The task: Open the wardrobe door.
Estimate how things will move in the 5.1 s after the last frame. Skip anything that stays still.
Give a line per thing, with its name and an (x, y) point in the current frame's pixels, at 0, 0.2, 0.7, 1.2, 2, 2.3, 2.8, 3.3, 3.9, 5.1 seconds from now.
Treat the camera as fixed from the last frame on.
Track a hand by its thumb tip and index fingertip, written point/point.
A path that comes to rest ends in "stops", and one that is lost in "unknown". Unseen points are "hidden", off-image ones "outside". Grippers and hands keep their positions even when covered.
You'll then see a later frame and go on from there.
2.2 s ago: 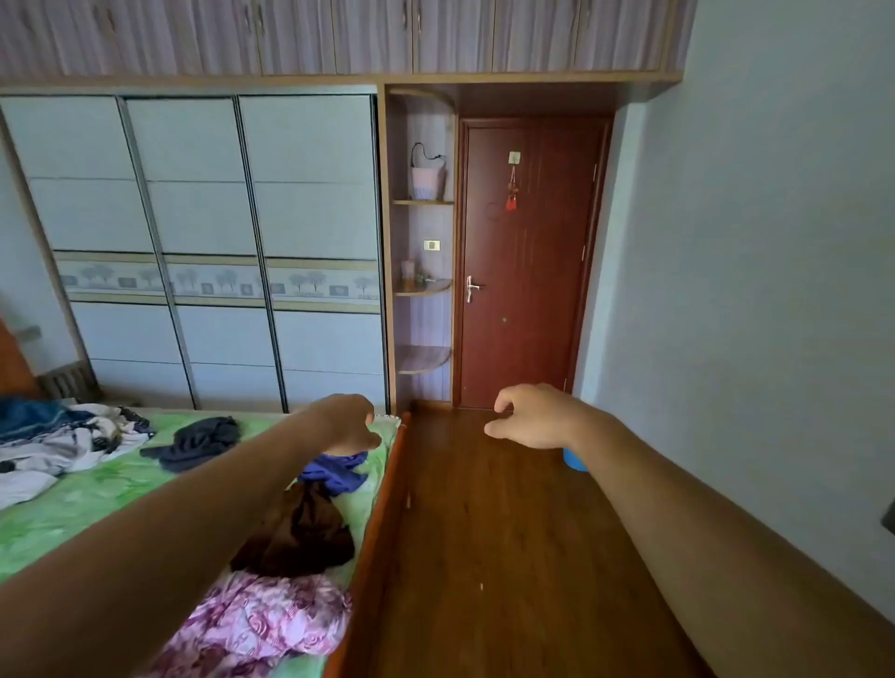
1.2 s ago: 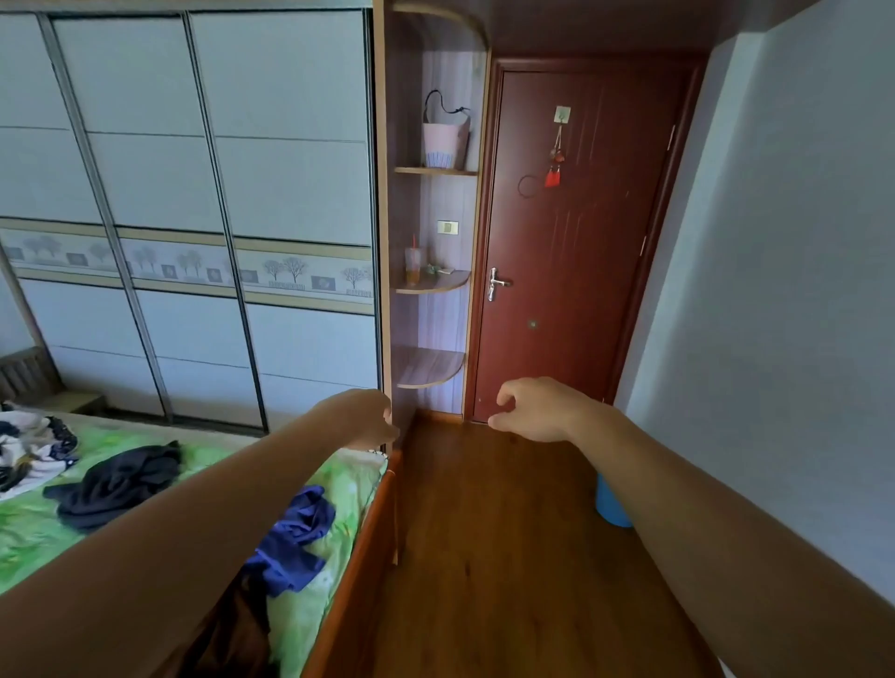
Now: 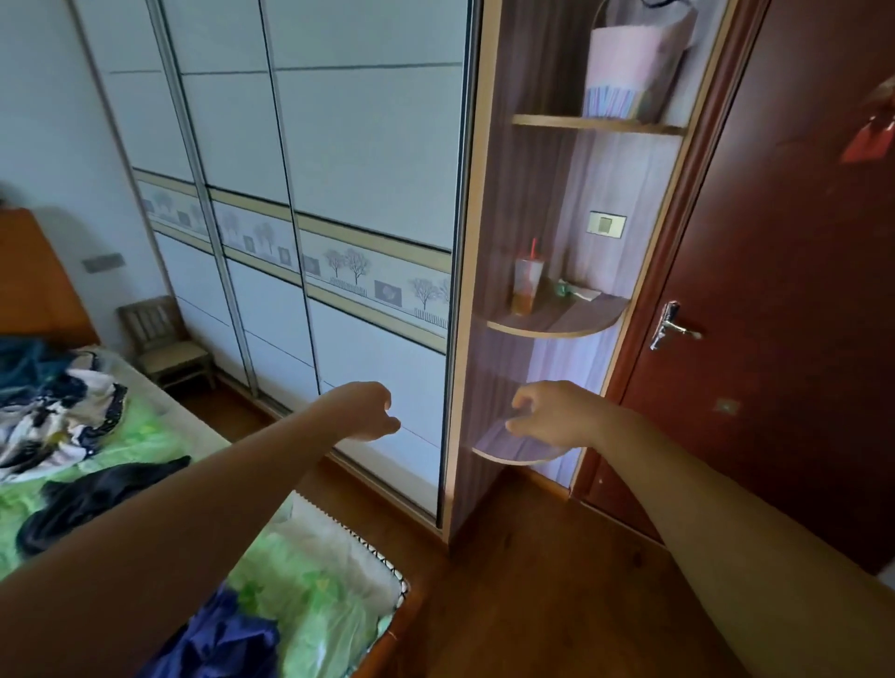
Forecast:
white sliding wardrobe door with tree band: (371, 217) (371, 217) (371, 217) (371, 217) (371, 217) (371, 217) (371, 217) (371, 217) (371, 217) (354, 202)
left hand: (396, 420)/(386, 400) (396, 381)/(384, 367) (360, 318)/(344, 319) (313, 305)/(293, 308) (204, 269)/(186, 274) (195, 252)/(182, 258) (237, 239)/(230, 238) (265, 238)/(266, 235) (321, 239)/(328, 235) (354, 212)/(359, 167)
right hand: (507, 423)/(515, 411) (477, 380)/(484, 371) (410, 308)/(410, 301) (360, 284)/(354, 278) (250, 255)/(247, 251) (240, 242)/(240, 240) (263, 233)/(270, 232) (277, 236)/(290, 237) (342, 238)/(361, 237) (404, 209)/(434, 194)

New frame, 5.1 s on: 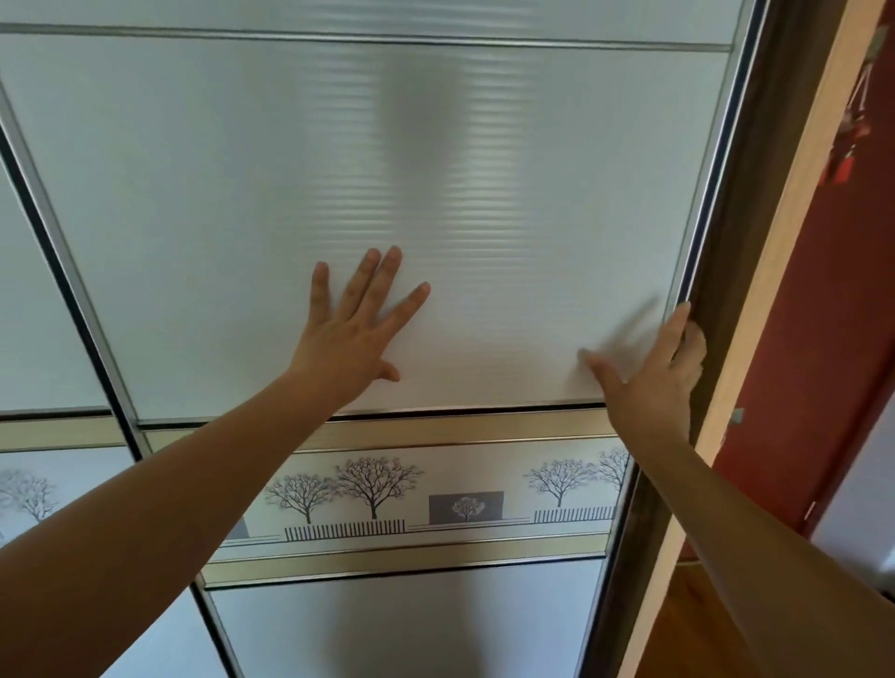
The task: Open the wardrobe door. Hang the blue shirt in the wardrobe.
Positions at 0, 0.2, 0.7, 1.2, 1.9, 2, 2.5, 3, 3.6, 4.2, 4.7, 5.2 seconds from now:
white sliding wardrobe door with tree band: (392, 356) (364, 361) (259, 363) (107, 355) outside outside outside outside outside outside outside hidden
left hand: (393, 378)/(413, 280) (358, 375)/(377, 277) (415, 296)/(413, 226) (376, 231)/(351, 148) (176, 226)/(120, 143) (170, 225)/(112, 145) (167, 239)/(111, 154) (84, 452)/(47, 430) outside outside unknown
right hand: (588, 351)/(677, 310) (608, 335)/(654, 307) (506, 347)/(532, 306) (358, 366)/(387, 315) (186, 376)/(220, 326) (179, 379)/(210, 329) (186, 395)/(198, 321) (260, 396)/(273, 388) (224, 594)/(232, 565) outside unknown

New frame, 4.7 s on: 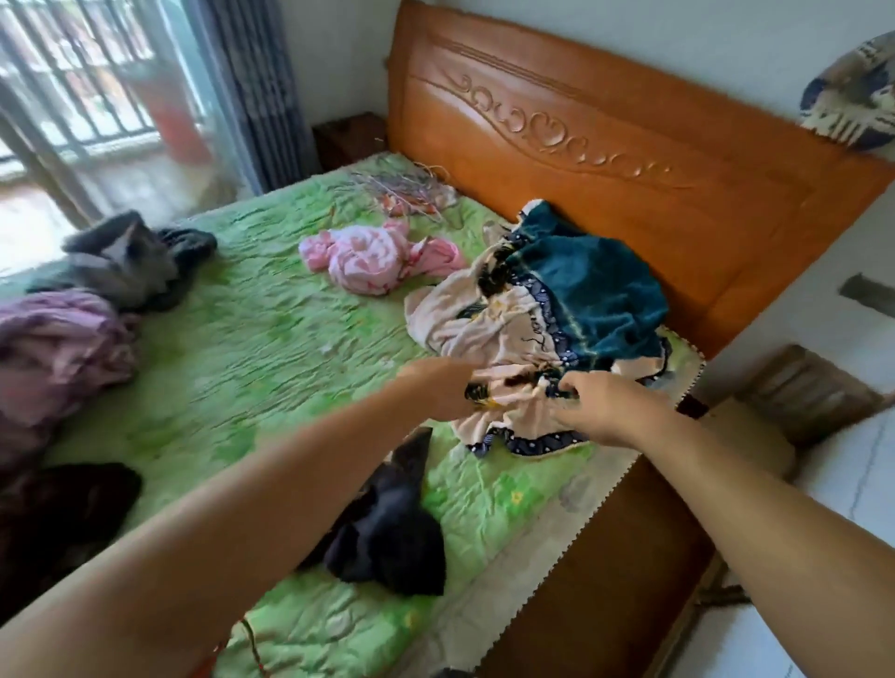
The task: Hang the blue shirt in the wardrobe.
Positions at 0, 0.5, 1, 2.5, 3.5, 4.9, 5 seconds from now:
left hand: (475, 400)/(463, 380) (154, 634)/(127, 618) outside outside unknown
right hand: (548, 407)/(562, 390) (269, 538)/(277, 494) outside/(32, 664) (78, 663)/(98, 652) outside unknown

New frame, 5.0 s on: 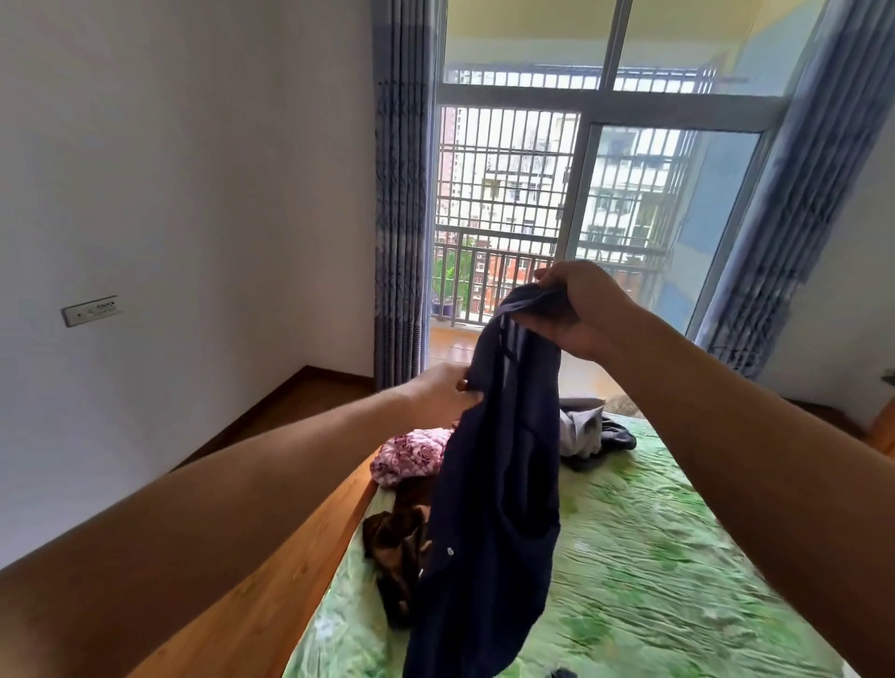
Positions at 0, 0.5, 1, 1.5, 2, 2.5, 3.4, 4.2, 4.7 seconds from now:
dark blue button-up shirt: (496, 496) (507, 470) (491, 481) (460, 493) (480, 498) (513, 486) (623, 558) outside hidden
left hand: (480, 393)/(490, 391) (471, 307)/(475, 299) (449, 292)/(471, 305) (412, 315)/(445, 301) (377, 326)/(396, 311) (411, 324)/(443, 290) (564, 370)/(564, 342) outside unknown
right hand: (537, 292)/(533, 281) (587, 332)/(614, 346) (599, 317)/(579, 278) (512, 346)/(529, 322) (619, 317)/(596, 307) (681, 324)/(672, 321) outside unknown

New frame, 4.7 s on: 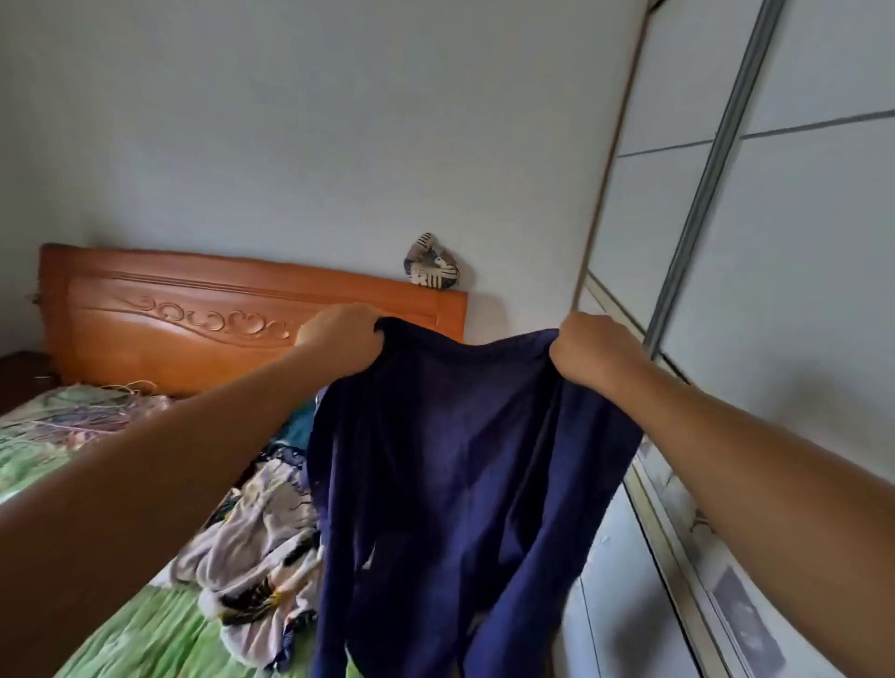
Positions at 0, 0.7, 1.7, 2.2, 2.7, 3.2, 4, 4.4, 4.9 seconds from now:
dark blue button-up shirt: (454, 496) (613, 502) hidden hidden hidden hidden hidden hidden hidden
left hand: (374, 328)/(375, 334) (626, 354)/(628, 366) unknown
right hand: (574, 345)/(571, 353) (816, 424)/(803, 437) unknown

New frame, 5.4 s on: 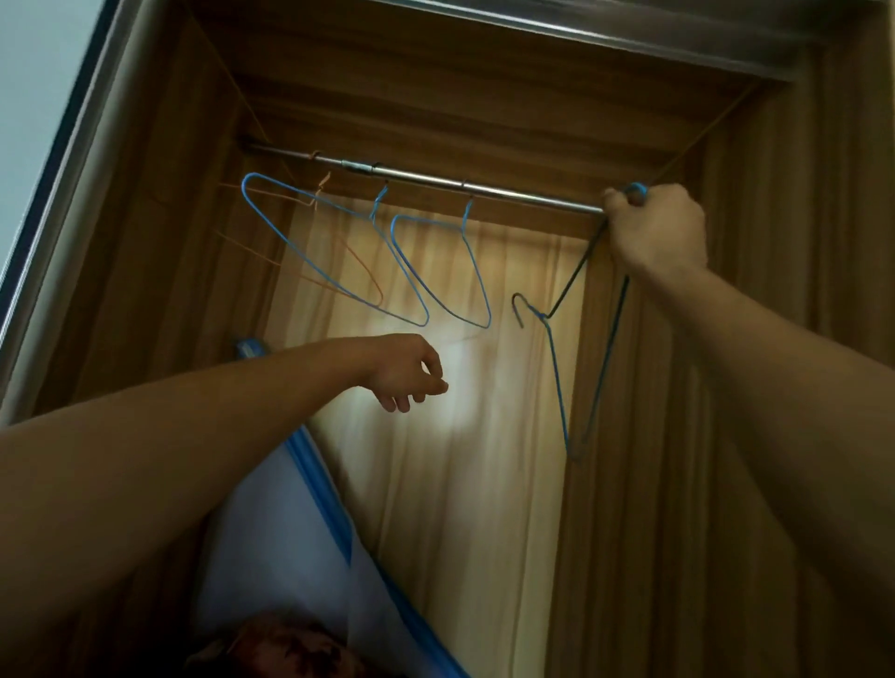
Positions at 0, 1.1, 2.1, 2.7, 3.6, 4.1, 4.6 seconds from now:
dark blue button-up shirt: hidden outside outside outside outside outside (419, 628)
blue wire hanger: (580, 328) (312, 549) (271, 645) (310, 626) (413, 577) (430, 491) (496, 453)
left hand: (446, 385)/(435, 385) (326, 495)/(320, 517) (290, 579)/(281, 599) (320, 572)/(319, 599) (289, 566)/(272, 563) (374, 482)/(386, 489) (387, 400)/(381, 406)
right hand: (611, 187)/(615, 221) (395, 642)/(411, 630) (401, 571)/(394, 586) (371, 577)/(365, 584) (456, 546)/(457, 555) (463, 481)/(467, 496) (533, 432)/(530, 442)

